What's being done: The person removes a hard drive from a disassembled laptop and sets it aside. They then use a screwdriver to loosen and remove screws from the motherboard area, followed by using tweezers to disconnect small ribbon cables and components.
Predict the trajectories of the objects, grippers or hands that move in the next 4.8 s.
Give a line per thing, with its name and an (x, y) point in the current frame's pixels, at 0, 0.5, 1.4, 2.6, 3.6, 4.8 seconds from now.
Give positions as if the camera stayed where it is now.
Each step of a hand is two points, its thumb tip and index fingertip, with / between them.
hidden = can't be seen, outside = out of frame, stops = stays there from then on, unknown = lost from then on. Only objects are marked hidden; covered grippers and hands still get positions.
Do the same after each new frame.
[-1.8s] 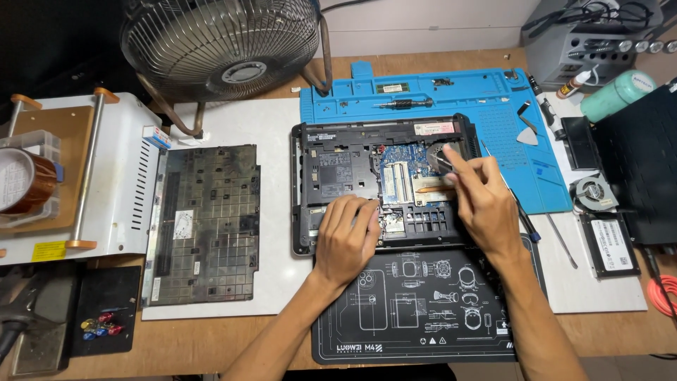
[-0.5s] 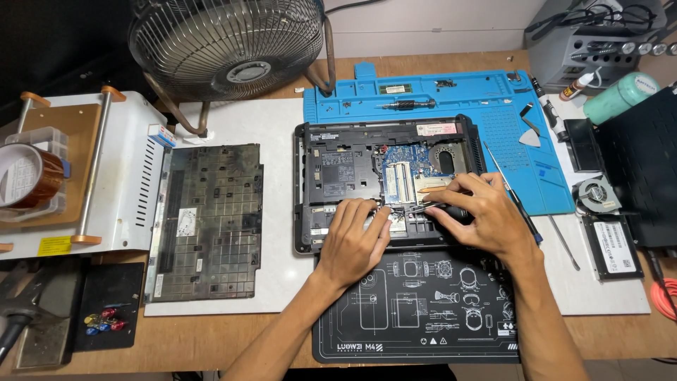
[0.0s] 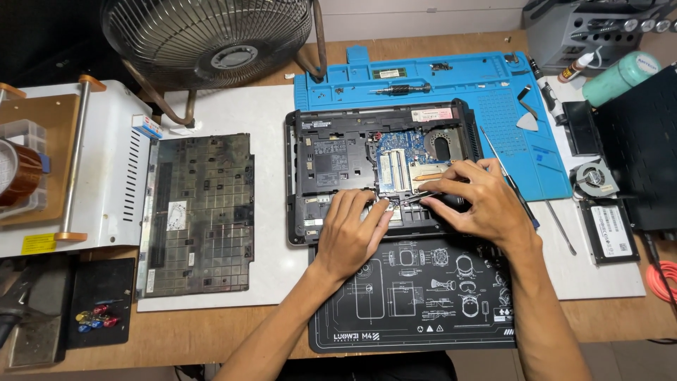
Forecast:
left hand: (388, 212)/(383, 204) (381, 208)/(380, 205) (384, 209)/(383, 204) (386, 212)/(391, 199) (388, 215)/(394, 198) (374, 205)/(380, 199)
right hand: (426, 197)/(425, 191) (422, 199)/(423, 194) (419, 185)/(419, 185) (423, 183)/(423, 182) (421, 186)/(422, 185) (420, 191)/(421, 186)

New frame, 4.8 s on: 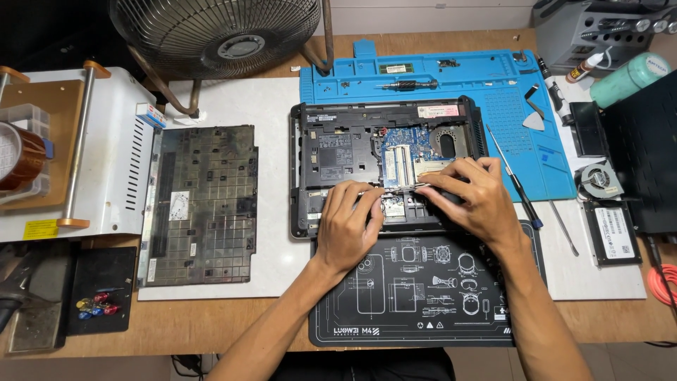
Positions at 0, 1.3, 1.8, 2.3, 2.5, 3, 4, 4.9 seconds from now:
metal tweezers: (413, 187) (401, 194) (397, 195) (424, 190) (418, 196) (406, 197) (416, 196) (412, 197)
left hand: (376, 201)/(383, 194) (363, 205)/(377, 193) (373, 205)/(378, 191) (380, 212)/(377, 201) (385, 215)/(380, 209) (381, 208)/(381, 208) (390, 213)/(387, 200) (383, 204)/(382, 200)
right hand: (424, 187)/(425, 183) (400, 195)/(402, 191) (399, 196)/(400, 193) (433, 189)/(437, 187) (423, 198)/(425, 194) (410, 201)/(413, 194) (419, 196)/(425, 193) (416, 200)/(418, 194)

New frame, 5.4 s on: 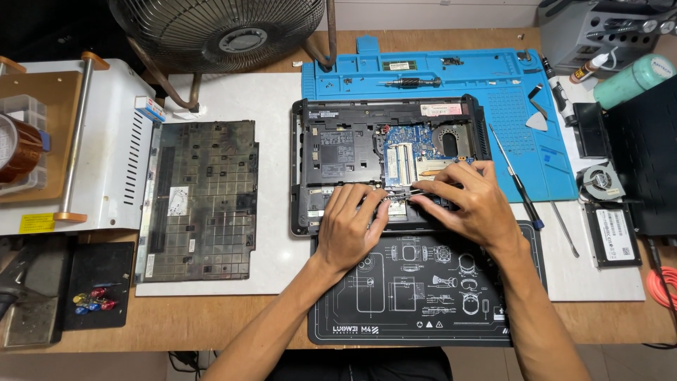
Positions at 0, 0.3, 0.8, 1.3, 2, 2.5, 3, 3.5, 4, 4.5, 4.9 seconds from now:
left hand: (386, 201)/(385, 197) (385, 201)/(384, 197) (384, 199)/(382, 196) (381, 201)/(383, 193) (369, 202)/(381, 196) (370, 200)/(381, 194) (372, 203)/(381, 186) (377, 198)/(376, 188) (377, 199)/(386, 192) (375, 197)/(386, 192) (388, 195)/(376, 170)

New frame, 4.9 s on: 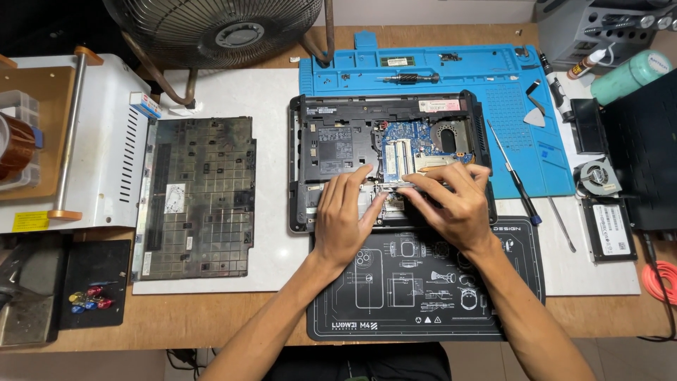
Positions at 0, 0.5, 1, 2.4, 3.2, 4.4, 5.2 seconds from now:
metal tweezers: (403, 185) (430, 198) (427, 169) (412, 189) (417, 187) (420, 190) (416, 184)
left hand: (383, 192)/(371, 167) (377, 194)/(379, 179) (375, 196)/(379, 191) stops
right hand: (404, 184)/(404, 178) (426, 188)/(431, 185) (424, 177)/(425, 160) (416, 190)/(417, 186) (421, 189)/(422, 183) (432, 189)/(428, 186) (425, 184)/(421, 181)

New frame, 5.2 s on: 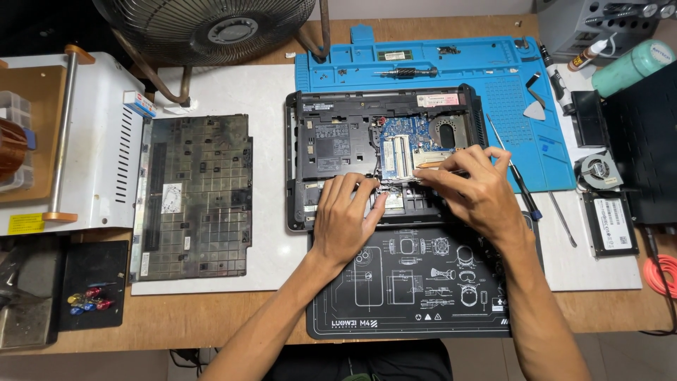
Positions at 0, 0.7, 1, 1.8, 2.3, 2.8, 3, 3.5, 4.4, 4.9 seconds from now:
metal tweezers: (416, 179) (400, 183) (417, 178) (429, 179) (420, 181) (404, 186) (406, 183) (408, 187) (522, 128) (518, 136)
right hand: (424, 178)/(421, 176) (408, 185)/(402, 181) (424, 180)/(421, 173) (437, 183)/(437, 179) (430, 184)/(427, 181) (410, 188)/(408, 185) (413, 183)/(408, 178) (414, 187)/(411, 181) (527, 137)/(529, 120) (518, 144)/(522, 132)

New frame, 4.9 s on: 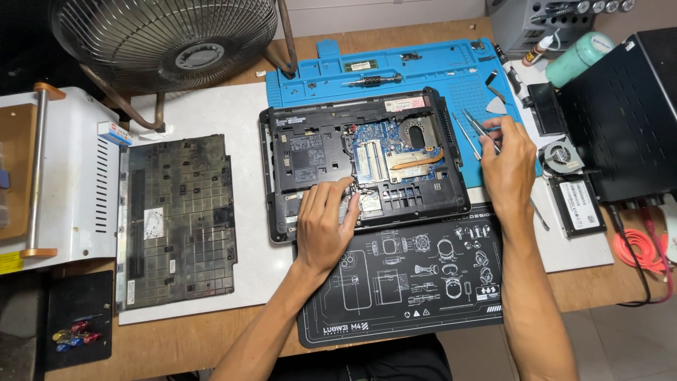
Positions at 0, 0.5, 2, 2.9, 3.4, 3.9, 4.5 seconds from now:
black and silver precision screwdriver: (373, 80) (373, 80) (423, 144) (396, 182) (388, 183) (383, 187) (390, 183)
left hand: (356, 194)/(352, 182) (357, 196)/(353, 179) (360, 198)/(352, 176) (340, 208)/(350, 177) stops
right hand: (484, 139)/(486, 127) (451, 108)/(454, 99) (414, 149)/(426, 134) (392, 189)/(416, 167) (383, 191)/(400, 170) (380, 195)/(394, 179) (387, 191)/(402, 175)

